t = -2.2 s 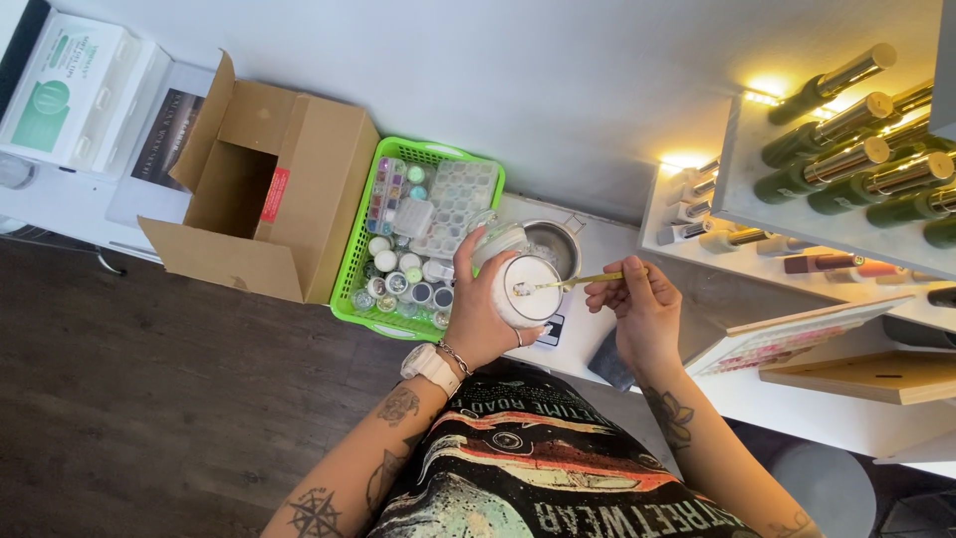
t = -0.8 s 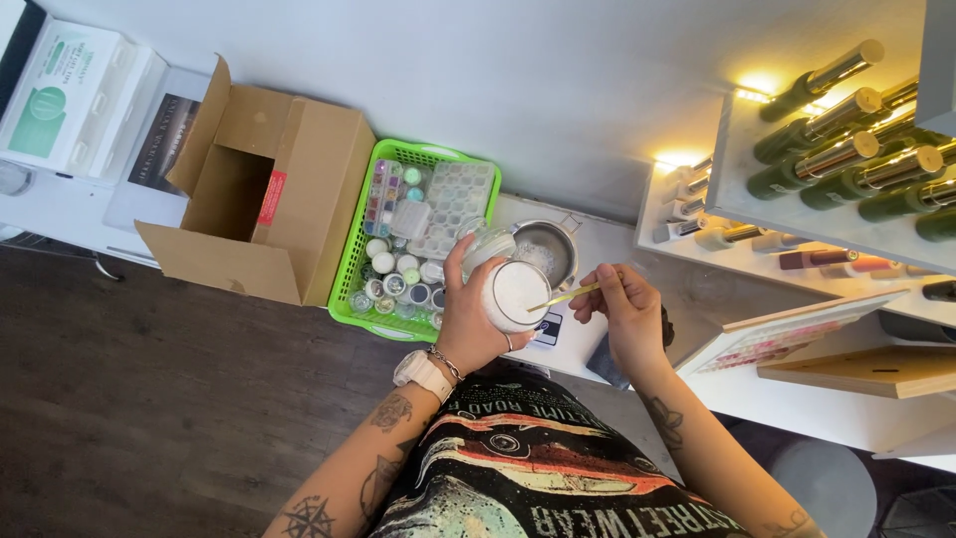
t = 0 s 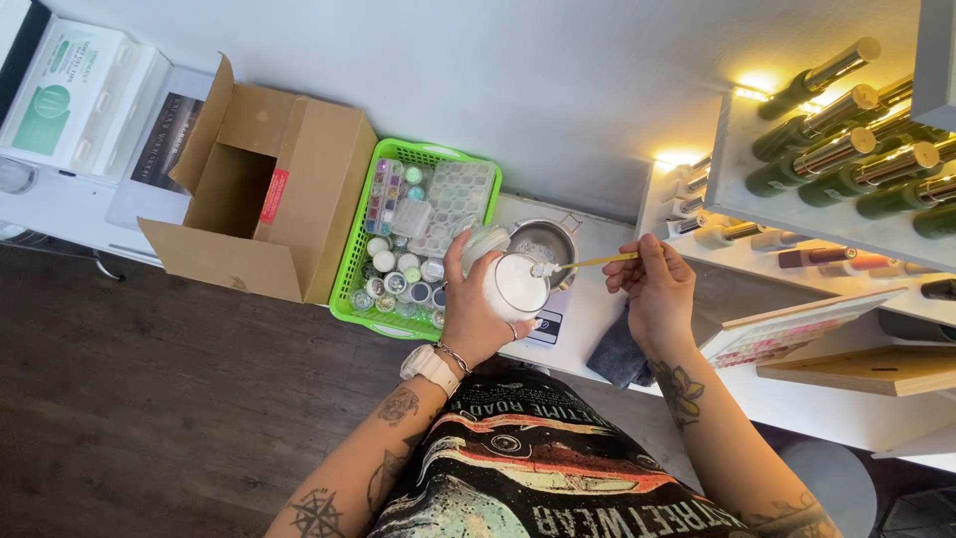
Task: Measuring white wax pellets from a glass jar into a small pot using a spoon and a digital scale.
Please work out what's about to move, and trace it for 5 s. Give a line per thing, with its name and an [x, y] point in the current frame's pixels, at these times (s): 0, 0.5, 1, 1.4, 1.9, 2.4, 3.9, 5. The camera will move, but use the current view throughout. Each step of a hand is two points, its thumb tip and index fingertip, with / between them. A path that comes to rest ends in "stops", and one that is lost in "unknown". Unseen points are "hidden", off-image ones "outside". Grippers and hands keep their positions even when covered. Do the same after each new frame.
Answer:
glass jar of white wax pellets: [514, 287] [494, 286] [510, 292] [515, 288] [523, 279] [489, 284] [491, 306] [530, 267]
long gold spoon: [589, 263] [567, 259] [558, 290] [563, 287] [584, 265] [567, 254] [597, 278] [585, 260]
left hand: [532, 325]/[500, 255] [515, 323]/[477, 256] [525, 331]/[495, 258] [531, 328]/[501, 253] [538, 317]/[509, 245] [508, 322]/[476, 254] [506, 341]/[474, 271] [542, 308]/[521, 233]
right hand: [652, 237]/[628, 251] [582, 265]/[578, 258] [600, 265]/[584, 278] [612, 261]/[590, 273] [643, 241]/[620, 253] [598, 255]/[590, 256] [678, 275]/[653, 275] [638, 243]/[616, 252]

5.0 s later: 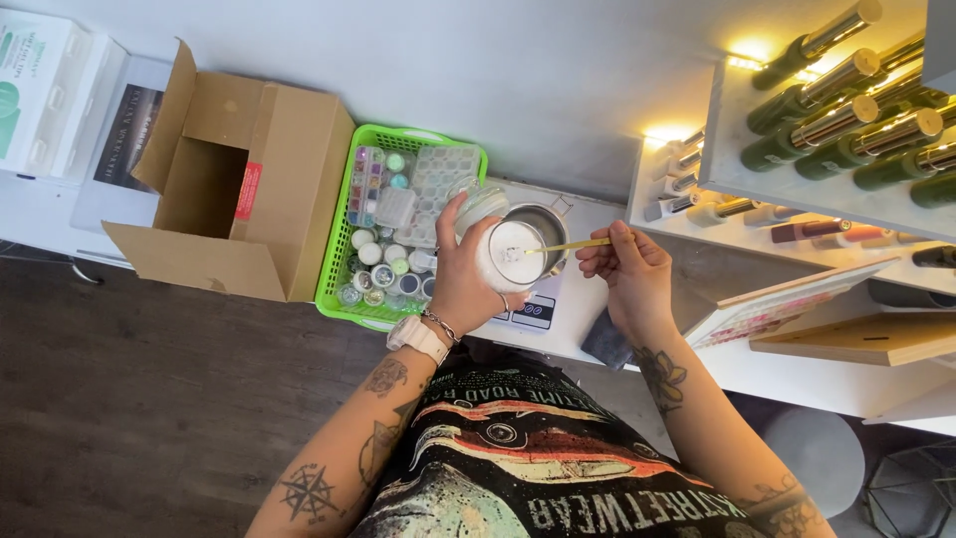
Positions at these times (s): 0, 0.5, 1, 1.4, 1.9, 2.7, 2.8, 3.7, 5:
glass jar of white wax pellets: [509, 256] [493, 255] [486, 264] [487, 265] [483, 257] [474, 255] [474, 262] [490, 283] [490, 281]
long gold spoon: [566, 247] [590, 239] [563, 253] [533, 263] [545, 254] [556, 241] [563, 239] [545, 269] [561, 258]
left hand: [523, 297]/[498, 222] [508, 291]/[478, 224] [503, 298]/[471, 231] [502, 303]/[472, 229] [494, 298]/[473, 224] [497, 290]/[460, 226] [496, 295]/[457, 230] [514, 318]/[469, 248] [514, 314]/[469, 245]
right hand: [618, 227]/[597, 237] [646, 227]/[624, 236] [614, 246]/[594, 248] [578, 242]/[558, 254] [601, 241]/[581, 249] [573, 259]/[570, 252] [593, 245]/[584, 242] [593, 242]/[571, 254] [619, 238]/[598, 244]

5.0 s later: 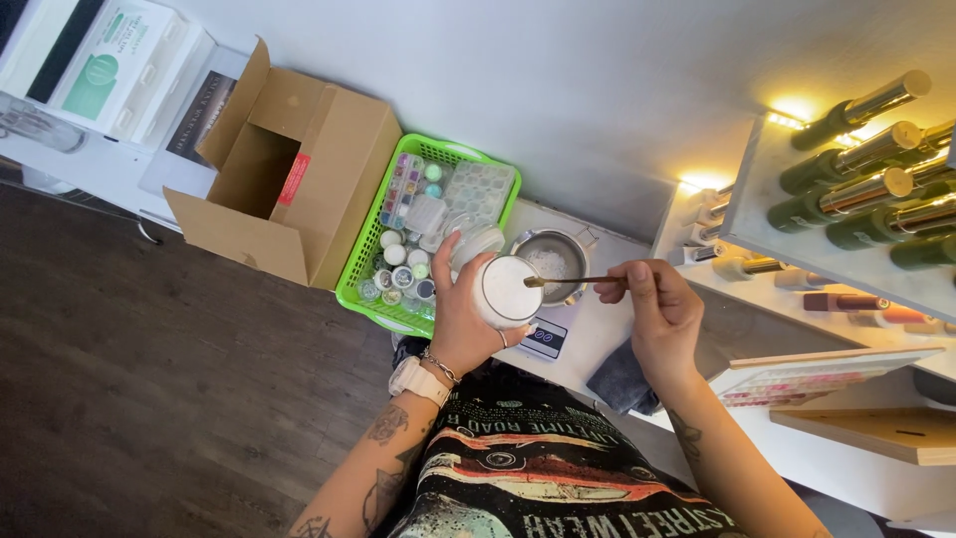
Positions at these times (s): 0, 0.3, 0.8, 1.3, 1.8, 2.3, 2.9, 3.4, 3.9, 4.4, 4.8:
glass jar of white wax pellets: [506, 291] [513, 290] [515, 286] [493, 289] [487, 295] [506, 298] [511, 282] [497, 288] [518, 296] [521, 293] [512, 284]
long gold spoon: [580, 279] [566, 288] [574, 276] [590, 262] [569, 275] [548, 290] [601, 259] [574, 269] [561, 289] [566, 283] [599, 261]
left hand: [526, 328]/[491, 254] [530, 329]/[498, 253] [534, 324]/[499, 252] [516, 328]/[476, 260] [512, 331]/[468, 263] [526, 337]/[488, 263] [532, 319]/[494, 250] [517, 324]/[479, 258] [537, 335]/[503, 258] [538, 333]/[503, 257] [532, 321]/[496, 249]
right hand: [640, 268]/[619, 271] [609, 261]/[587, 276] [635, 251]/[612, 263] [647, 255]/[626, 260] [631, 263]/[611, 269] [599, 265]/[577, 275] [665, 244]/[640, 253] [603, 282]/[597, 277] [607, 270]/[586, 277] [626, 261]/[604, 269] [663, 245]/[637, 254]

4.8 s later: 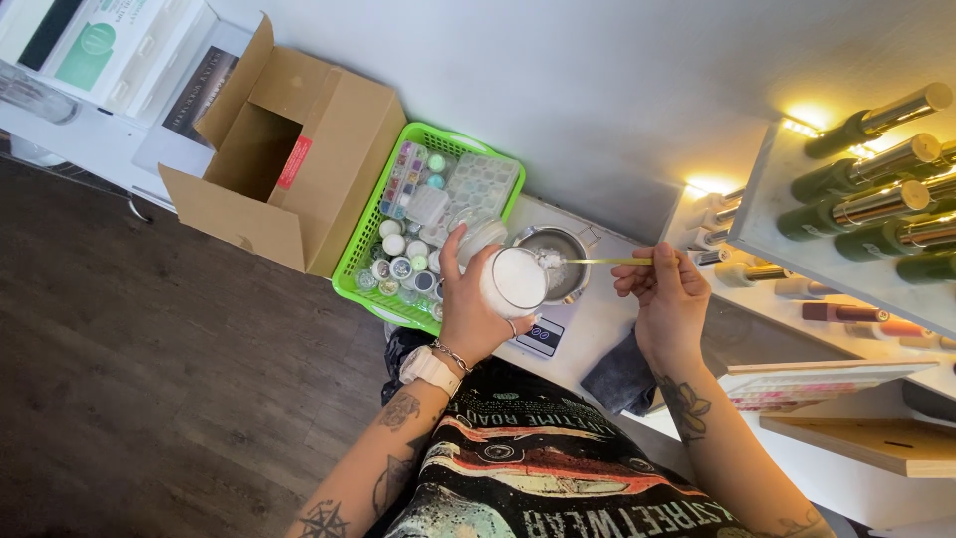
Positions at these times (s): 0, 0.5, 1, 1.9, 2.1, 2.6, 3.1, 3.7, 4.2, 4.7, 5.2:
glass jar of white wax pellets: [512, 282] [478, 294] [452, 330] [458, 315] [467, 304] [491, 274] [489, 266] [492, 266] [498, 277] [502, 274] [491, 266]
long gold spoon: [600, 262] [572, 275] [598, 277] [510, 314] [526, 302] [549, 270] [600, 257] [584, 263] [555, 289] [561, 274] [586, 252]
left hand: [531, 320]/[498, 247] [500, 330]/[458, 260] [481, 362]/[432, 295] [481, 345]/[436, 274] [489, 331]/[446, 265] [506, 311]/[477, 241] [504, 303]/[476, 235] [506, 306]/[480, 236] [513, 318]/[488, 242] [518, 314]/[491, 240] [510, 304]/[478, 236]
right hand: [666, 247]/[639, 256] [586, 289]/[583, 282] [660, 266]/[635, 271] [550, 296]/[532, 306] [567, 281]/[547, 291] [605, 256]/[585, 265] [656, 253]/[633, 259] [643, 263]/[623, 267] [602, 263]/[581, 279] [620, 250]/[597, 265] [644, 244]/[626, 254]

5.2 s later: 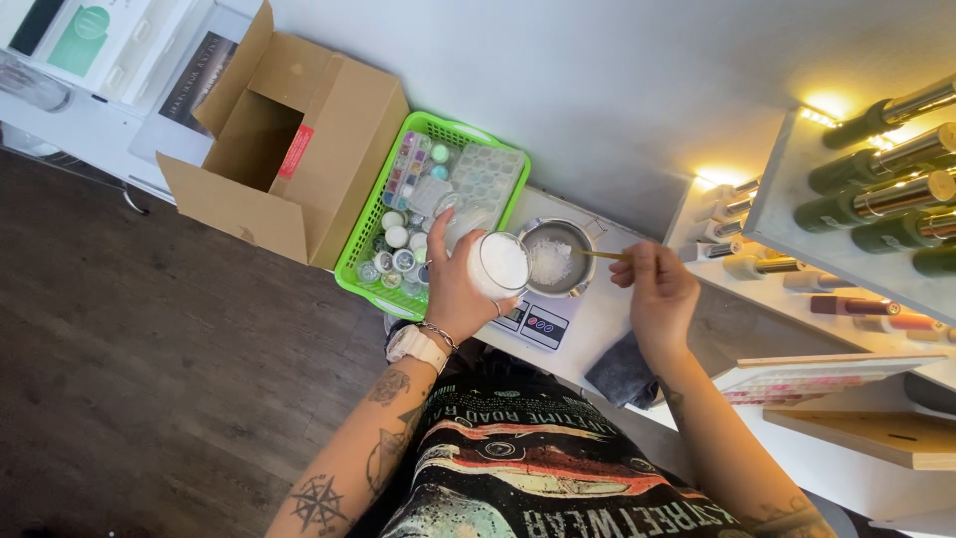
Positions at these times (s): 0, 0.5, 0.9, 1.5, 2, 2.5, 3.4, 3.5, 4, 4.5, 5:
glass jar of white wax pellets: [497, 265] [502, 274] [510, 277] [513, 274] [492, 265] [491, 269] [513, 278] [518, 276] [503, 261] [501, 269] [519, 279]
long gold spoon: [593, 253] [569, 264] [561, 281] [567, 270] [602, 249] [594, 254] [568, 279] [576, 275] [605, 252] [594, 256] [579, 285]
left hand: [515, 303]/[484, 235] [517, 311]/[489, 240] [524, 315]/[495, 239] [530, 315]/[499, 237] [510, 304]/[475, 235] [512, 308]/[476, 238] [531, 318]/[502, 240] [534, 315]/[505, 240] [521, 298]/[488, 228] [519, 304]/[485, 233] [535, 318]/[507, 240]
right hand: [652, 245]/[633, 255] [625, 256]/[608, 262] [605, 259]/[585, 273] [625, 249]/[601, 262] [661, 244]/[639, 251] [638, 258]/[624, 257] [626, 255]/[602, 271] [638, 252]/[612, 267] [658, 247]/[641, 254] [663, 249]/[640, 257] [629, 250]/[603, 273]

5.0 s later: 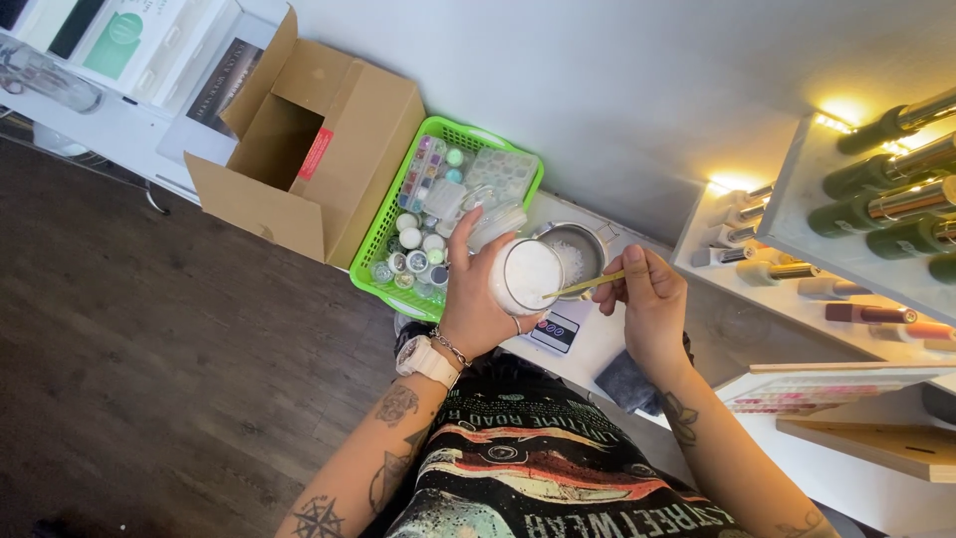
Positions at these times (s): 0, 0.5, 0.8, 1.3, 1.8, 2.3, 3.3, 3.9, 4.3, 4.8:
glass jar of white wax pellets: [524, 276] [527, 274] [524, 263] [497, 265] [492, 270] [519, 281] [519, 264] [512, 268] [520, 276] [518, 274]
long gold spoon: [584, 284] [590, 274] [631, 258] [581, 265] [570, 274] [579, 279] [610, 265] [584, 272] [567, 275] [579, 295]
left hand: [539, 316]/[514, 237] [542, 313]/[514, 236] [536, 301]/[510, 229] [514, 303]/[481, 235] [514, 308]/[474, 239] [535, 322]/[504, 246] [534, 302]/[504, 230] [524, 308]/[498, 236] [530, 318]/[511, 242] [530, 315]/[507, 239]
right hand: [634, 250]/[608, 272] [659, 244]/[629, 263] [705, 241]/[670, 255] [594, 277]/[595, 272] [584, 285]/[587, 281] [637, 287]/[623, 284] [674, 260]/[646, 270] [630, 282]/[619, 281] [599, 294]/[600, 289] [629, 277]/[608, 290]

